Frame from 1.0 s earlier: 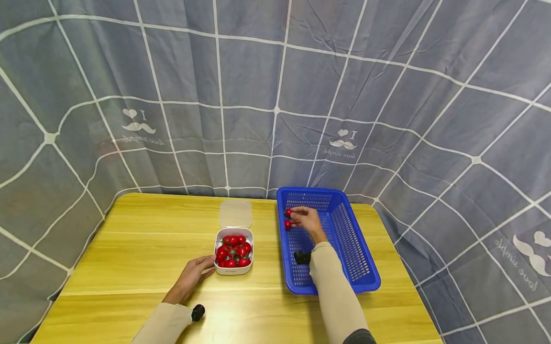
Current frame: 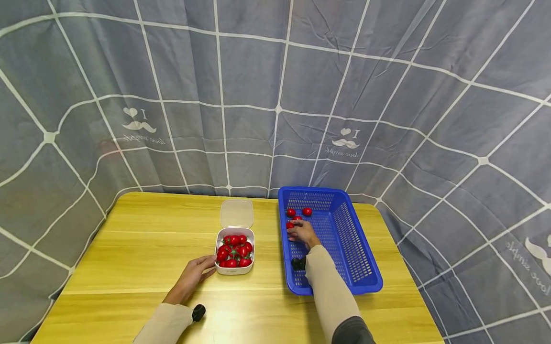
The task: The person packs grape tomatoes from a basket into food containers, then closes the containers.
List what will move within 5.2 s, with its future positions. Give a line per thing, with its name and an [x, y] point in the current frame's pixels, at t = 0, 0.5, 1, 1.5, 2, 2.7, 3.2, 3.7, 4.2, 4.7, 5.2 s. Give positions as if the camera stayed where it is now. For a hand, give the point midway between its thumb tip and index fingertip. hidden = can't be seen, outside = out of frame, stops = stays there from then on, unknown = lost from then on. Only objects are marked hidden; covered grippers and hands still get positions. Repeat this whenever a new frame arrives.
red grape tomato: [290, 226] [290, 221] [290, 215] [285, 214] [264, 221] [249, 234] [248, 240] stops
right hand: [284, 227] [286, 223] [287, 217] [280, 216] [260, 223] [244, 238] [248, 232] [274, 212] [291, 213] [291, 220] [291, 227]

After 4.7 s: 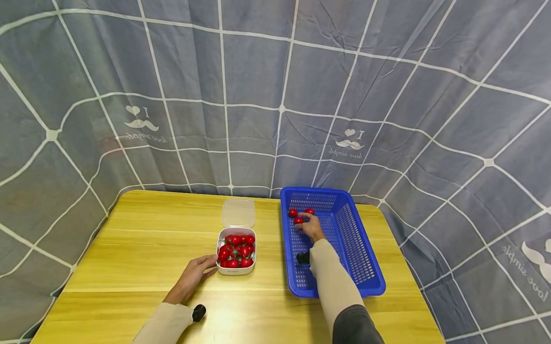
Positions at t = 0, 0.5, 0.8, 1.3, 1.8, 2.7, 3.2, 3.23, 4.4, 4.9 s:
red grape tomato: [299, 221] [297, 224] [296, 224] [296, 213] [291, 208] [254, 220] [236, 233] [235, 233] [225, 240] [225, 240]
right hand: [293, 221] [293, 228] [293, 227] [294, 217] [287, 210] [249, 222] [231, 235] [231, 235] [271, 209] [291, 210]

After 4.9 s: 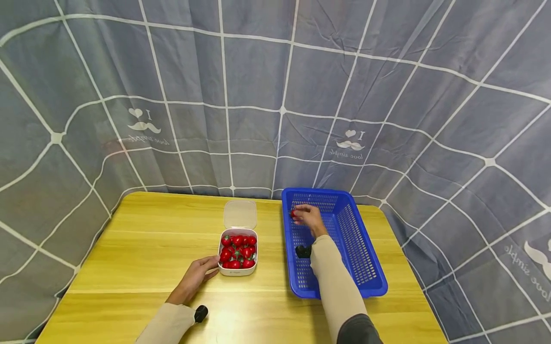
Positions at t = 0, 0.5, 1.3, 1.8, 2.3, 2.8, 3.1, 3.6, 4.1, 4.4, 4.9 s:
red grape tomato: [294, 214] [294, 214] [294, 220] [296, 217] [291, 212] [271, 219] [257, 228] [246, 236] [241, 240] stops
right hand: [292, 211] [290, 215] [288, 220] [291, 215] [287, 212] [268, 220] [253, 229] [242, 239] [243, 238] [253, 229] [282, 211]

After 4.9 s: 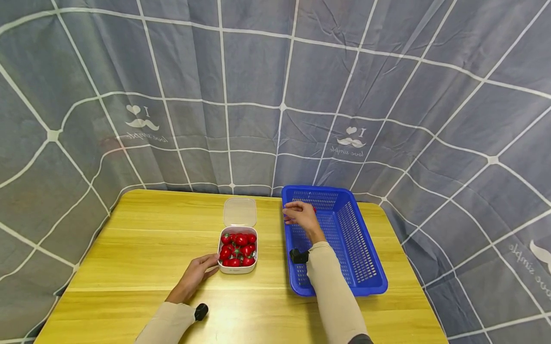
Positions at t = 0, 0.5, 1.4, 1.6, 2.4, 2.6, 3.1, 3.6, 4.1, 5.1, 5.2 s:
red grape tomato: [313, 209] [311, 210] [297, 214] [293, 217] [294, 218] [295, 215] [293, 210] [291, 210] [273, 216] [241, 241] [239, 243]
right hand: [282, 210] [306, 209] [295, 218] [291, 219] [291, 221] [291, 218] [290, 212] [287, 212] [270, 219] [236, 243] [234, 245]

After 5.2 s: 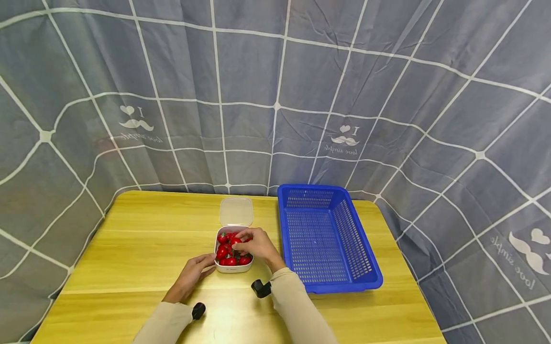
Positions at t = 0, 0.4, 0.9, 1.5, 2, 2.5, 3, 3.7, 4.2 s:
translucent plastic container lid: [236, 211] [236, 211] [236, 211] [236, 211] [236, 211] [236, 211] [237, 213] [236, 210] [237, 200]
left hand: [213, 255] [213, 255] [213, 255] [210, 251] [210, 221] [214, 213] [217, 216] [215, 214] [216, 200]
right hand: [230, 244] [224, 252] [226, 252] [240, 232] [250, 210] [251, 213] [249, 216] [249, 216] [249, 203]

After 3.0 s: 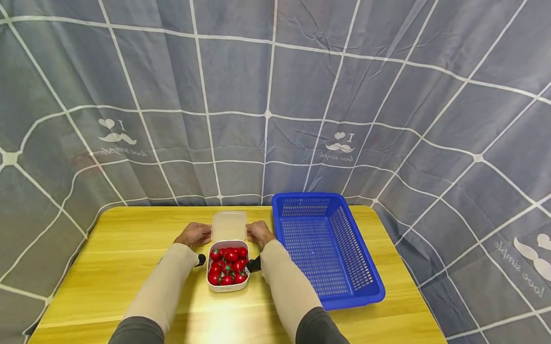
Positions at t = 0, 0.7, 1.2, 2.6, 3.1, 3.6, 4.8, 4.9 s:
translucent plastic container lid: [229, 226] [227, 224] [228, 214] [223, 233] [222, 245] [223, 255] [222, 267] [222, 267]
left hand: [209, 229] [207, 227] [207, 213] [199, 231] [201, 237] [204, 248] [203, 263] [203, 264]
right hand: [243, 226] [242, 228] [242, 214] [245, 228] [245, 235] [242, 248] [242, 260] [242, 260]

